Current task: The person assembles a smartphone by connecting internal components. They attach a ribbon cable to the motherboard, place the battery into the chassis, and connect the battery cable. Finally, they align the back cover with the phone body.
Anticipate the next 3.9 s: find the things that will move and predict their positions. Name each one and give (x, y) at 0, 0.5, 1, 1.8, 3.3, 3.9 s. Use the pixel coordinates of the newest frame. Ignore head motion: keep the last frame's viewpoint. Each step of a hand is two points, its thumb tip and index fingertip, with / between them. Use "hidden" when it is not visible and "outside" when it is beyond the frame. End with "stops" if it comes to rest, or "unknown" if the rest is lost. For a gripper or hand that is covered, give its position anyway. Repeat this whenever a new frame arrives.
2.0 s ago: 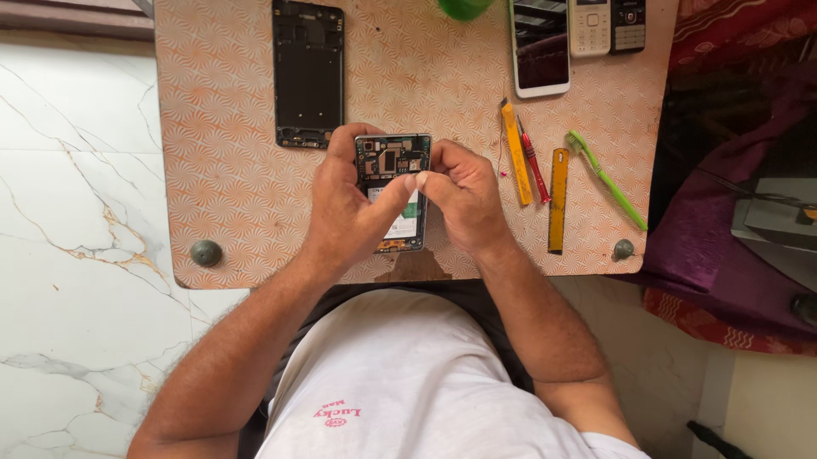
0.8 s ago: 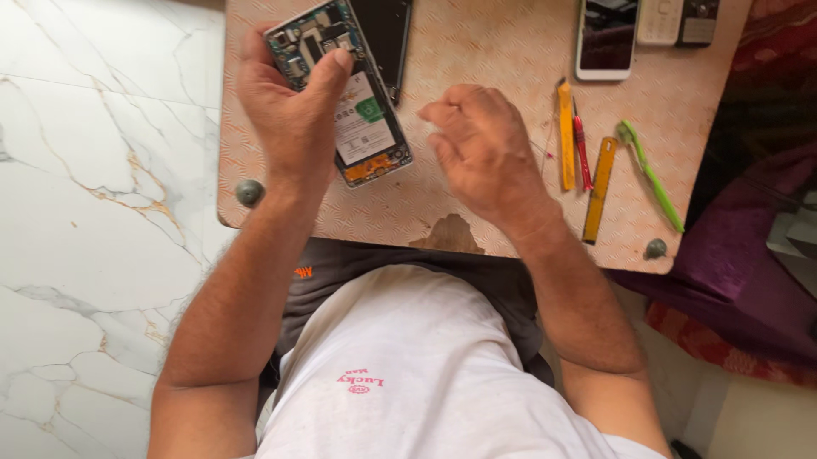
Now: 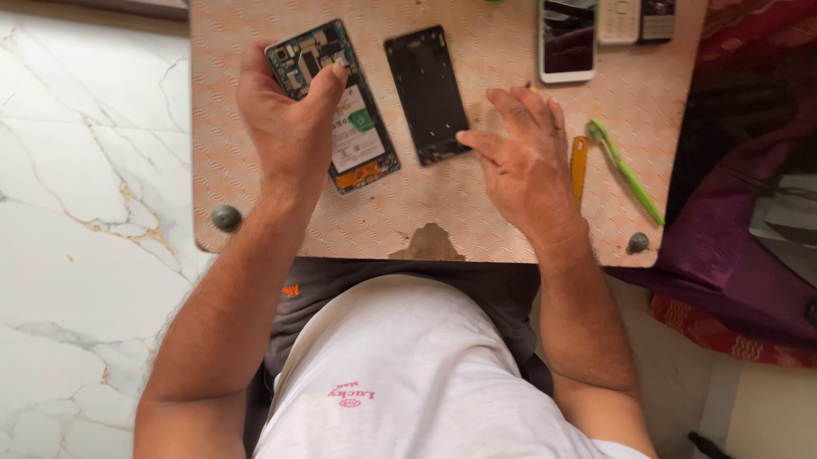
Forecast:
opened smartphone body with exposed battery: (334, 107) (354, 109) (356, 108) (416, 135) (425, 157) (425, 157)
black phone back cover frame: (428, 96) (440, 91) (440, 90) (469, 68) (447, 43) (461, 56)
left hand: (335, 68)/(308, 57) (364, 74)/(333, 54) (365, 73)/(334, 54) (430, 100)/(396, 64) (428, 68)/(436, 52) (435, 68)/(444, 64)
right hand: (472, 152)/(464, 142) (438, 153)/(490, 92) (438, 150)/(491, 72) (510, 105)/(497, 86) (488, 103)/(478, 56) (477, 150)/(510, 104)

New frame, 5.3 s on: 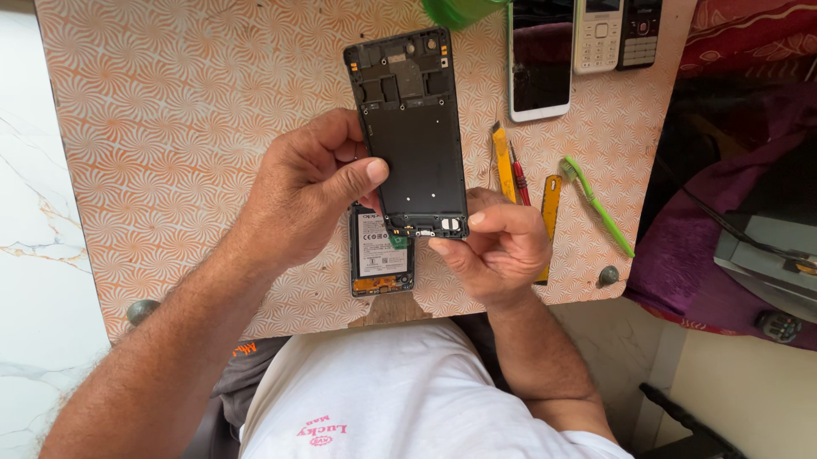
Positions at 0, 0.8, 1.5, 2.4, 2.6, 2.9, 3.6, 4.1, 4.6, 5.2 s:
black phone back cover frame: (408, 134) (401, 114) (417, 134) (418, 141) (417, 132) (402, 110) (382, 146) (389, 155) stops
left hand: (383, 167)/(393, 140) (386, 165)/(387, 144) (382, 163)/(373, 148) (384, 162)/(378, 149) (383, 161)/(381, 144) (381, 156)/(380, 133) (302, 106)/(325, 87) (298, 100)/(330, 95) (300, 91)/(334, 89) (300, 88)/(332, 88)
right hand: (437, 239)/(477, 219) (450, 215)/(480, 196) (449, 210)/(484, 195) (451, 215)/(484, 206) (451, 214)/(482, 206) (444, 215)/(472, 207) (436, 227)/(455, 220) (455, 240)/(476, 230) stops

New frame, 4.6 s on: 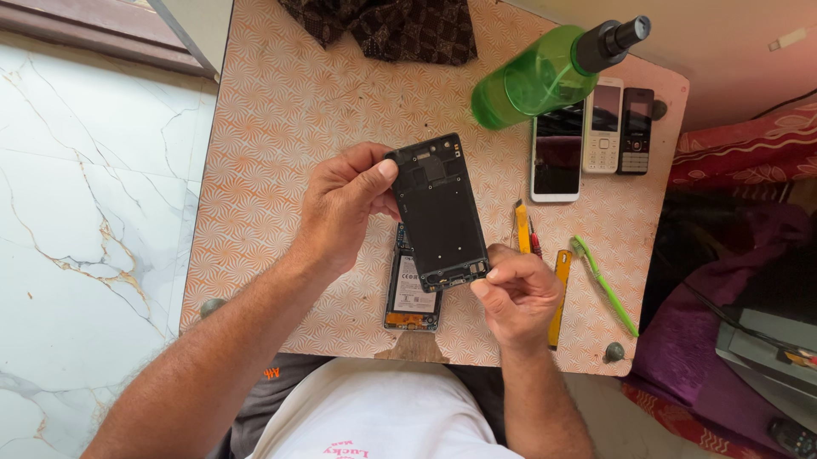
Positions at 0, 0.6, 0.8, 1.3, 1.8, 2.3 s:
left hand: (387, 163)/(406, 166) (388, 161)/(405, 166) (389, 161)/(406, 166) (388, 158)/(406, 163) (388, 157)/(406, 162) (426, 217)/(416, 151)
right hand: (474, 284)/(493, 279) (473, 282)/(493, 276) (471, 281)/(490, 275) (474, 278)/(498, 271) (476, 275)/(496, 254) (479, 273)/(498, 256)

